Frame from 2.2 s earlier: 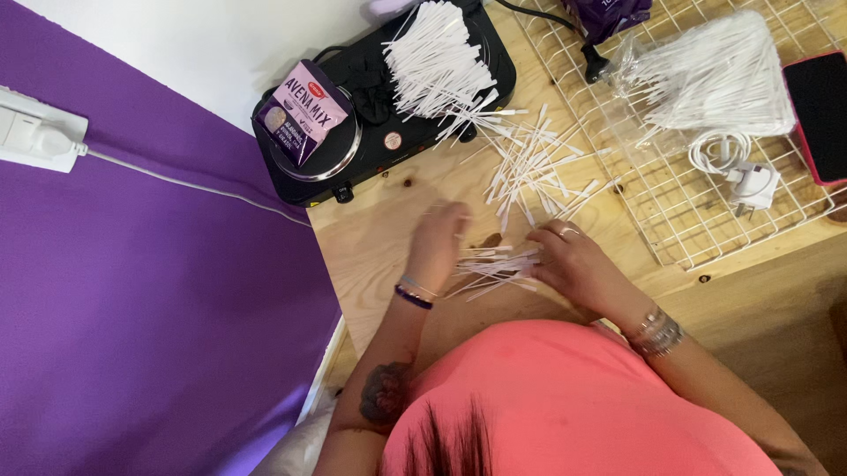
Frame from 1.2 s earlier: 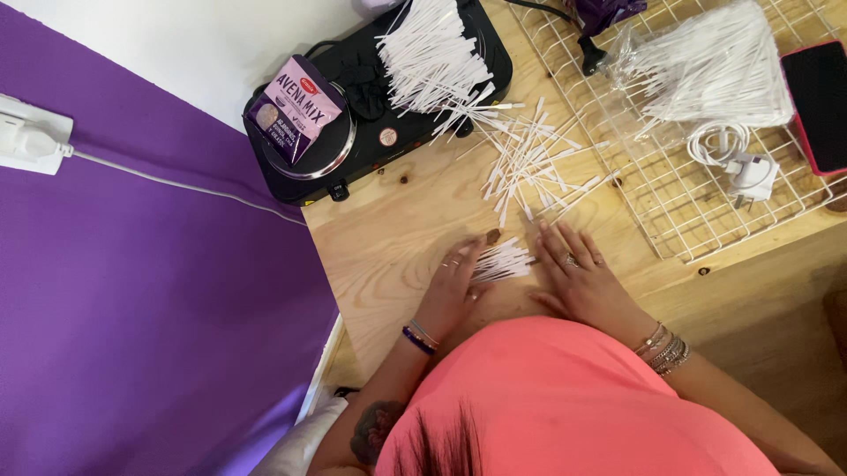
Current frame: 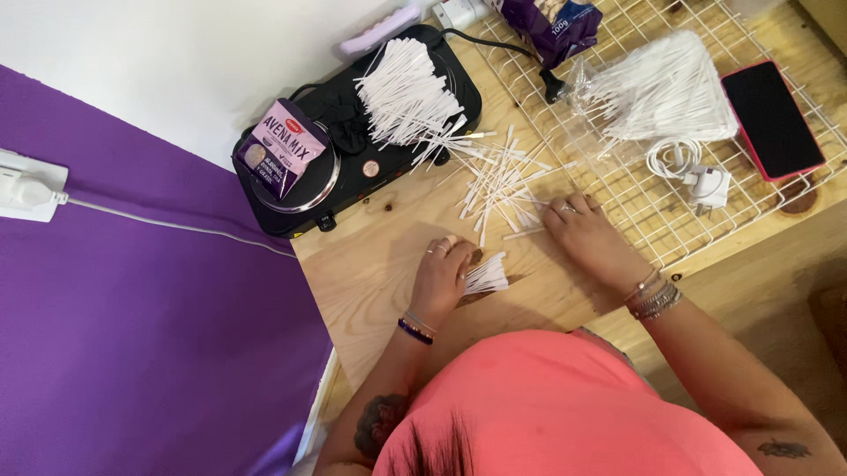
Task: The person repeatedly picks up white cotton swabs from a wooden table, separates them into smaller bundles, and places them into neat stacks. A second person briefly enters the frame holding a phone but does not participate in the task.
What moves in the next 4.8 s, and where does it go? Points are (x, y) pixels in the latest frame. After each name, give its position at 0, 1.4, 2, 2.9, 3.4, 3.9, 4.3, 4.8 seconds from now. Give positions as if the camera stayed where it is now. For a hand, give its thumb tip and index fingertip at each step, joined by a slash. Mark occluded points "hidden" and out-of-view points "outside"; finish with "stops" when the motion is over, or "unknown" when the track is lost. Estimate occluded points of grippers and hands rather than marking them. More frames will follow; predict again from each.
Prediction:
left hand: (468, 260)/(475, 249) (485, 268)/(487, 273) (446, 271)/(452, 268) (517, 199)/(490, 184) (497, 188)/(494, 189) (489, 242)/(485, 238) (479, 261)/(474, 261) (489, 259)/(489, 266)
right hand: (554, 231)/(550, 221) (515, 260)/(517, 250) (692, 161)/(753, 125) (595, 262)/(598, 262) (583, 267)/(590, 267) (530, 217)/(530, 177) (511, 212)/(499, 202) (497, 241)/(479, 234)

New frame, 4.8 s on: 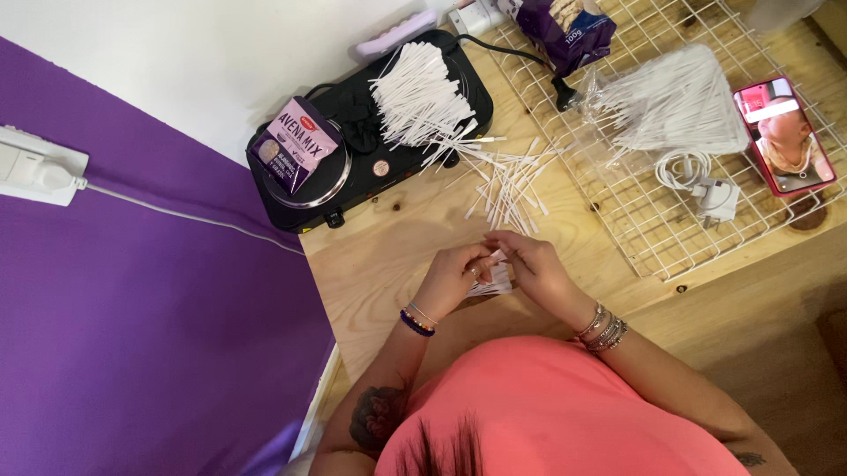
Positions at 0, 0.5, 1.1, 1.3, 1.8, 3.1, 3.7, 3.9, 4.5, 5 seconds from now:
aligned bundle of white cotton swabs: (492, 280) (492, 280) (489, 279) (490, 281) (490, 279) (484, 283) (484, 283) (484, 283) (484, 283) (471, 291)
small bunch of white cotton swabs: hidden hidden hidden hidden hidden (520, 232) (495, 274) (494, 281) (510, 325) (471, 278)
left hand: (494, 260)/(494, 267) (461, 255)/(469, 244) (480, 274)/(482, 265) (482, 275)/(482, 264) (469, 268)/(481, 252) (521, 218)/(511, 226) (493, 281)/(495, 286) (493, 293)/(494, 293) (516, 345)/(501, 311) (456, 299)/(463, 290)
right hand: (503, 242)/(485, 234) (508, 235)/(501, 228) (516, 265)/(508, 257) (516, 271)/(509, 260) (517, 275)/(498, 250) (555, 254)/(549, 248) (490, 256)/(489, 262) (484, 270)/(484, 272) (518, 328)/(519, 322) (499, 288)/(486, 285)

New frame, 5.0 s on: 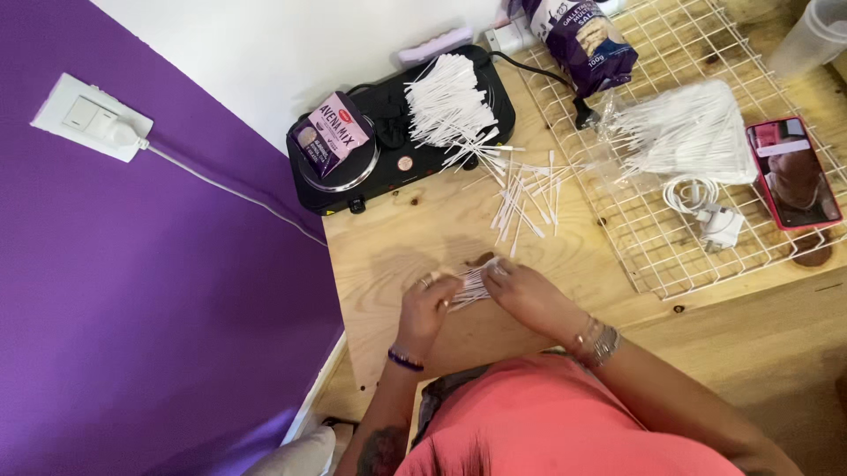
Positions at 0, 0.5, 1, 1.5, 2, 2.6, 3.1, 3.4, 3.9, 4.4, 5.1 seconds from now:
loose bunch of white cotton swabs: (527, 196) (523, 188) (529, 189) (531, 212) (503, 239) (498, 245) (501, 245) (498, 248) (495, 253) (480, 249) (500, 251)
left hand: (458, 290)/(465, 282) (453, 271)/(450, 271) (441, 267)/(443, 272) (463, 232)/(475, 217) (470, 238)/(481, 238) (462, 238)/(472, 236) (475, 254)/(474, 253) (470, 257)/(473, 258) (470, 256)/(472, 257) (450, 246)/(449, 249) (479, 255)/(486, 247)
right hand: (500, 286)/(488, 283) (527, 238)/(489, 221) (510, 224)/(510, 232) (518, 216)/(521, 204) (498, 230)/(501, 222) (484, 243)/(488, 234) (494, 245)/(500, 232) (493, 253)/(494, 244) (497, 255)/(496, 244) (502, 249)/(501, 241) (497, 260)/(495, 249)

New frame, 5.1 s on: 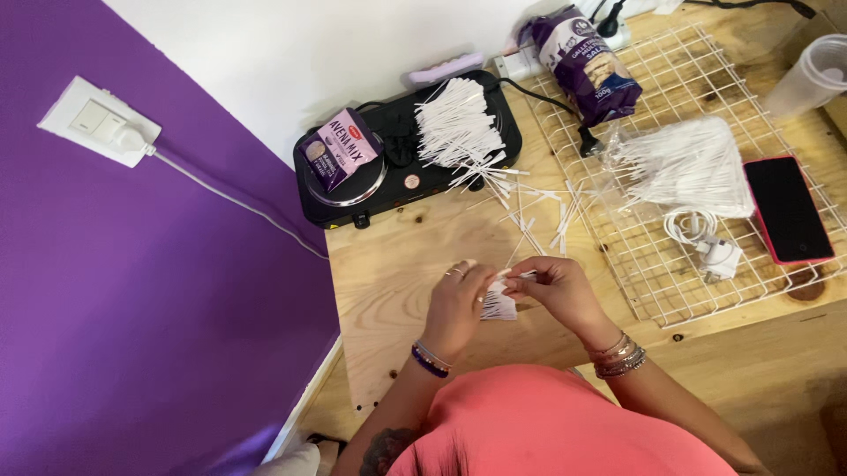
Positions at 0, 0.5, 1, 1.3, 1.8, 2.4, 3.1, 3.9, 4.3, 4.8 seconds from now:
left hand: (490, 281)/(497, 272) (459, 276)/(476, 260) (482, 276)/(483, 267) (479, 291)/(489, 283) (502, 319)/(497, 284) (481, 305)/(484, 284) (492, 297)/(496, 281) (479, 288)/(483, 283) (477, 294)/(474, 287) (455, 289)/(449, 282)
right hand: (506, 286)/(505, 275) (538, 280)/(539, 254) (550, 247)/(556, 222) (559, 270)/(556, 247) (549, 256)/(563, 252) (554, 252)/(550, 248) (565, 281)/(551, 280) (493, 295)/(489, 289) (490, 296)/(478, 297) (498, 284)/(490, 286)

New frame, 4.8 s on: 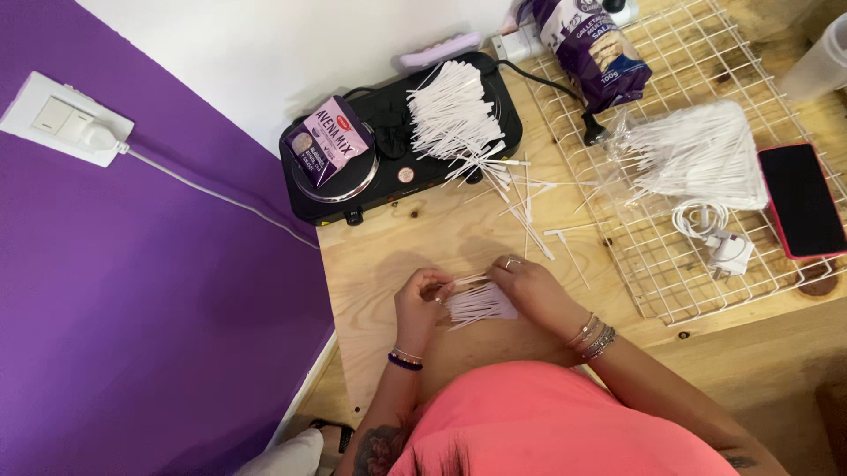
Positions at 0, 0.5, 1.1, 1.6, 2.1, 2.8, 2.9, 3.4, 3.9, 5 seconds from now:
left hand: (454, 284)/(448, 277) (452, 292)/(451, 284) (447, 282)/(455, 276) (484, 267)/(485, 259) (508, 249)/(494, 234) (477, 243)/(478, 235) (463, 249)/(465, 244) (459, 250)/(467, 239) (472, 259)/(480, 245) (555, 317)/(570, 298)
right hand: (498, 280)/(490, 281) (498, 285)/(488, 284) (584, 268)/(584, 266) (580, 249)/(576, 243) (597, 288)/(596, 285) (593, 291)/(594, 288) (593, 291)/(595, 288) (594, 293)/(592, 288) (578, 288)/(586, 275) (587, 357)/(595, 318)

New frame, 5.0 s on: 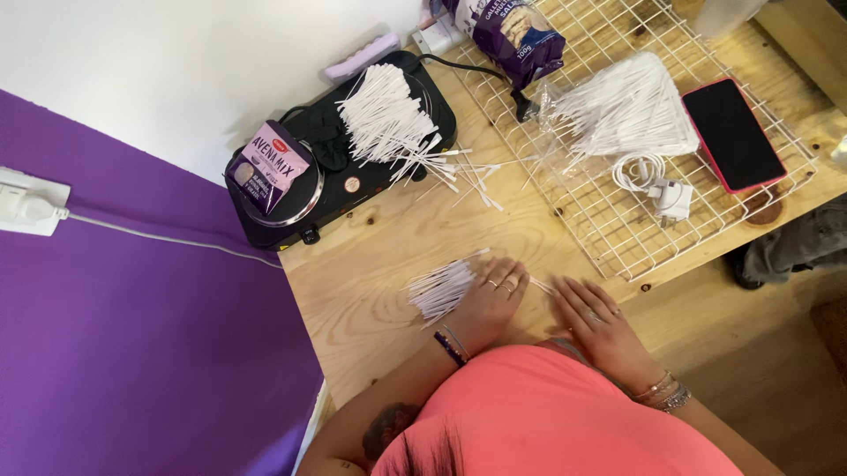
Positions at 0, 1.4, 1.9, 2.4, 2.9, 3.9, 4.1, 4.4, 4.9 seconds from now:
tangled bunch of white cotton swabs: (431, 161) (430, 166) (437, 181) (441, 197) (444, 204) (447, 214) stops
left hand: (517, 298)/(528, 277) (416, 286)/(411, 256) (418, 221)/(411, 203) (406, 221)/(407, 208) (389, 209)/(385, 191) (396, 186)/(397, 188) (392, 185)/(393, 180) (385, 199)/(386, 183) (440, 304)/(439, 298)
right hand: (549, 331)/(549, 293) (447, 205)/(456, 150) (457, 210)/(456, 180) (475, 212)/(470, 198) (475, 218)/(471, 187) (420, 169)/(422, 162) (424, 173)/(422, 166) (429, 183)/(429, 175) (447, 312)/(437, 309)

